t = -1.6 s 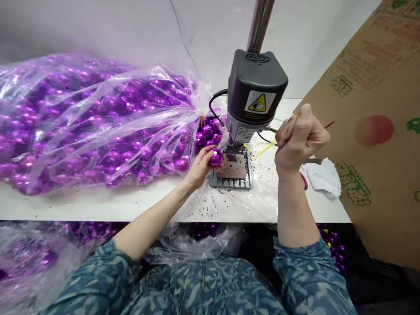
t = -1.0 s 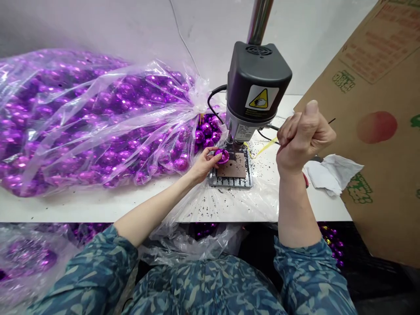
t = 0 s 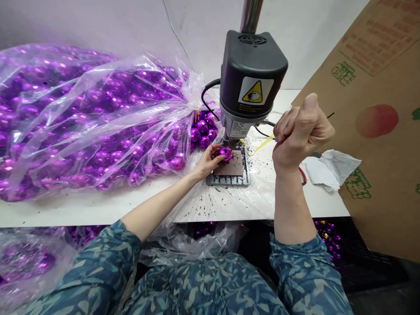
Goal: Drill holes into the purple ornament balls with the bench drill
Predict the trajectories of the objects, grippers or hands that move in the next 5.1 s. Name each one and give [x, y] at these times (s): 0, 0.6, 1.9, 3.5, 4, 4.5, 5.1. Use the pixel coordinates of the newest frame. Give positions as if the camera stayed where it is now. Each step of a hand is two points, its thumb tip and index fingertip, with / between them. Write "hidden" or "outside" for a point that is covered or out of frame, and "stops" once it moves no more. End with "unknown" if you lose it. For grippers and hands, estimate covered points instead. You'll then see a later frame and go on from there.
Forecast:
purple ornament ball: [226, 154] [227, 156] [230, 159] [207, 234] hidden hidden hidden
clear plastic bag: [197, 243] [197, 243] [197, 243] [197, 243] [225, 242] [237, 256] [212, 253]
left hand: [226, 155]/[222, 147] [228, 157]/[225, 147] [233, 165]/[229, 153] [198, 242]/[210, 241] [224, 250]/[233, 230] outside [204, 146]/[212, 141]
right hand: [314, 97]/[285, 138] [328, 60]/[295, 108] [313, 107]/[285, 145] unknown

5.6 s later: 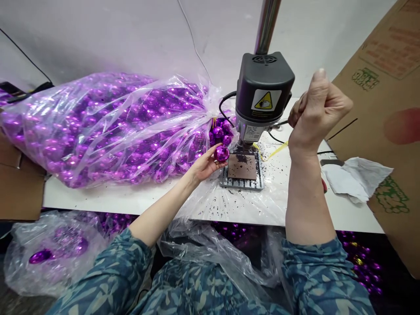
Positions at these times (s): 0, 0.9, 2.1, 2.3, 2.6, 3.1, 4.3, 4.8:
purple ornament ball: [222, 154] [236, 158] [243, 163] [243, 163] [243, 164] [243, 163] hidden hidden
bench drill feed lever: [283, 123] [284, 125] [282, 129] [281, 131] [280, 132] [279, 133] [283, 123] [285, 123]
clear plastic bag: [220, 255] [220, 255] [220, 255] [220, 255] [220, 255] [220, 255] [234, 257] [228, 248]
left hand: [217, 145]/[223, 144] [239, 161]/[237, 150] [245, 172]/[242, 158] [246, 172]/[242, 158] [246, 172]/[242, 158] [246, 172]/[242, 158] [215, 270]/[228, 263] [218, 140]/[225, 131]
right hand: [330, 62]/[306, 113] [325, 75]/[302, 113] [324, 103]/[295, 138] [316, 117]/[291, 147] [312, 130]/[290, 154] [307, 130]/[286, 156] [326, 77]/[296, 123] [325, 81]/[295, 125]

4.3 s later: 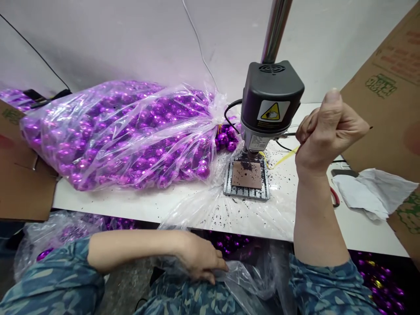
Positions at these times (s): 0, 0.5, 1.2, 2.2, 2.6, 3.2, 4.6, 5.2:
purple ornament ball: hidden hidden [228, 162] [245, 171] [247, 172] [247, 172] [237, 252] hidden
clear plastic bag: [236, 274] [230, 266] stops
left hand: [215, 287]/[229, 279] [222, 146]/[229, 137] [225, 153]/[230, 156] [247, 178]/[244, 163] [251, 179]/[247, 165] [251, 180]/[247, 165] [237, 270]/[246, 254] [222, 156]/[231, 152]
right hand: [339, 88]/[304, 134] [337, 92]/[304, 136] [337, 98]/[303, 137] [349, 105]/[310, 140] [342, 111]/[307, 145] [327, 139]/[299, 164] [331, 106]/[308, 132] [337, 98]/[303, 135]

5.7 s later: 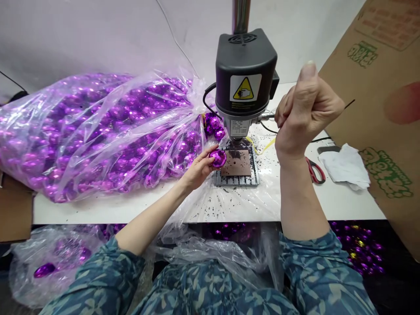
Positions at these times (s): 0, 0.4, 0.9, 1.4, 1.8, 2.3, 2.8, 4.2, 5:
purple ornament ball: [218, 158] [225, 161] [232, 160] [236, 159] [236, 160] [237, 160] [237, 159] hidden hidden
purple ornament ball: hidden hidden hidden hidden hidden hidden hidden [213, 132] [221, 155]
bench drill feed lever: [270, 116] [273, 116] [275, 117] [273, 116] [269, 119] [268, 124] [267, 122] [271, 115] [272, 118]
left hand: [215, 157]/[217, 146] [228, 165]/[224, 153] [235, 166]/[233, 153] [240, 167]/[233, 154] [240, 167]/[233, 154] [240, 167]/[234, 154] [240, 167]/[234, 154] [215, 131]/[215, 122] [223, 152]/[222, 145]
right hand: [312, 66]/[283, 117] [315, 69]/[289, 118] [312, 71]/[287, 119] [316, 69]/[287, 120] [305, 100]/[281, 139] [293, 130]/[280, 154] [294, 115]/[277, 147] [312, 66]/[281, 117] [331, 76]/[288, 120]

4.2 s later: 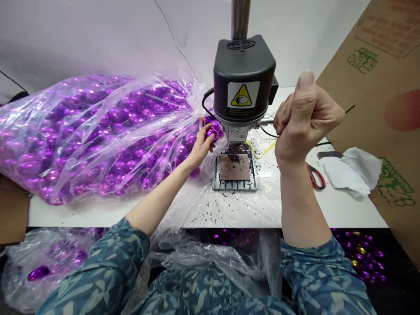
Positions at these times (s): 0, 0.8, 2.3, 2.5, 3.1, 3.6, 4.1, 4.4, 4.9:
purple ornament ball: [212, 135] [219, 159] [234, 163] [234, 163] [235, 163] [221, 244] hidden hidden hidden
purple ornament ball: hidden hidden hidden hidden hidden hidden hidden [215, 138] [228, 161]
left hand: [214, 135]/[214, 125] [221, 155]/[221, 148] [238, 171]/[235, 156] [238, 171]/[235, 156] [239, 171]/[235, 156] [219, 265]/[228, 240] [217, 144]/[224, 138] [216, 136]/[214, 131] [230, 162]/[225, 153]
right hand: [311, 74]/[280, 124] [331, 86]/[287, 126] [305, 116]/[280, 149] [300, 129]/[280, 156] [298, 123]/[278, 153] [322, 77]/[286, 120] [321, 74]/[283, 120] [327, 75]/[284, 122] [326, 88]/[284, 127]

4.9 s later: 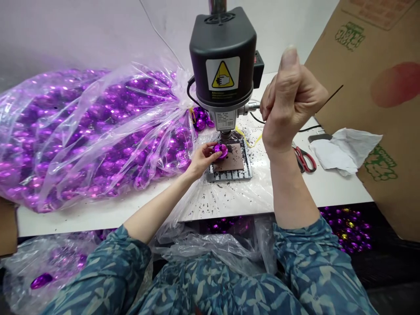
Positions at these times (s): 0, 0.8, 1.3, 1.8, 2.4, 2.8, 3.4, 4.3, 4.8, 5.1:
purple ornament ball: [220, 151] [228, 153] [227, 153] [228, 153] [222, 230] hidden hidden hidden hidden hidden
purple ornament ball: hidden hidden hidden hidden hidden hidden [204, 141] [217, 148] [225, 151] [228, 153]
bench drill feed lever: [257, 106] [256, 108] [254, 112] [255, 116] [253, 105] stops
left hand: [223, 153]/[217, 144] [231, 160]/[225, 148] [232, 160]/[225, 148] [231, 160]/[225, 148] [222, 247]/[227, 229] [200, 137]/[208, 132] [207, 147]/[209, 137] [218, 148]/[215, 140] [227, 157]/[222, 144] [232, 161]/[226, 146]
right hand: [307, 52]/[271, 108] [289, 71]/[271, 123] [283, 109]/[269, 139] [271, 127]/[262, 149] [295, 50]/[273, 106] [296, 41]/[269, 107] [301, 38]/[273, 108] [302, 52]/[272, 113] [309, 57]/[270, 113] [306, 62]/[273, 115]

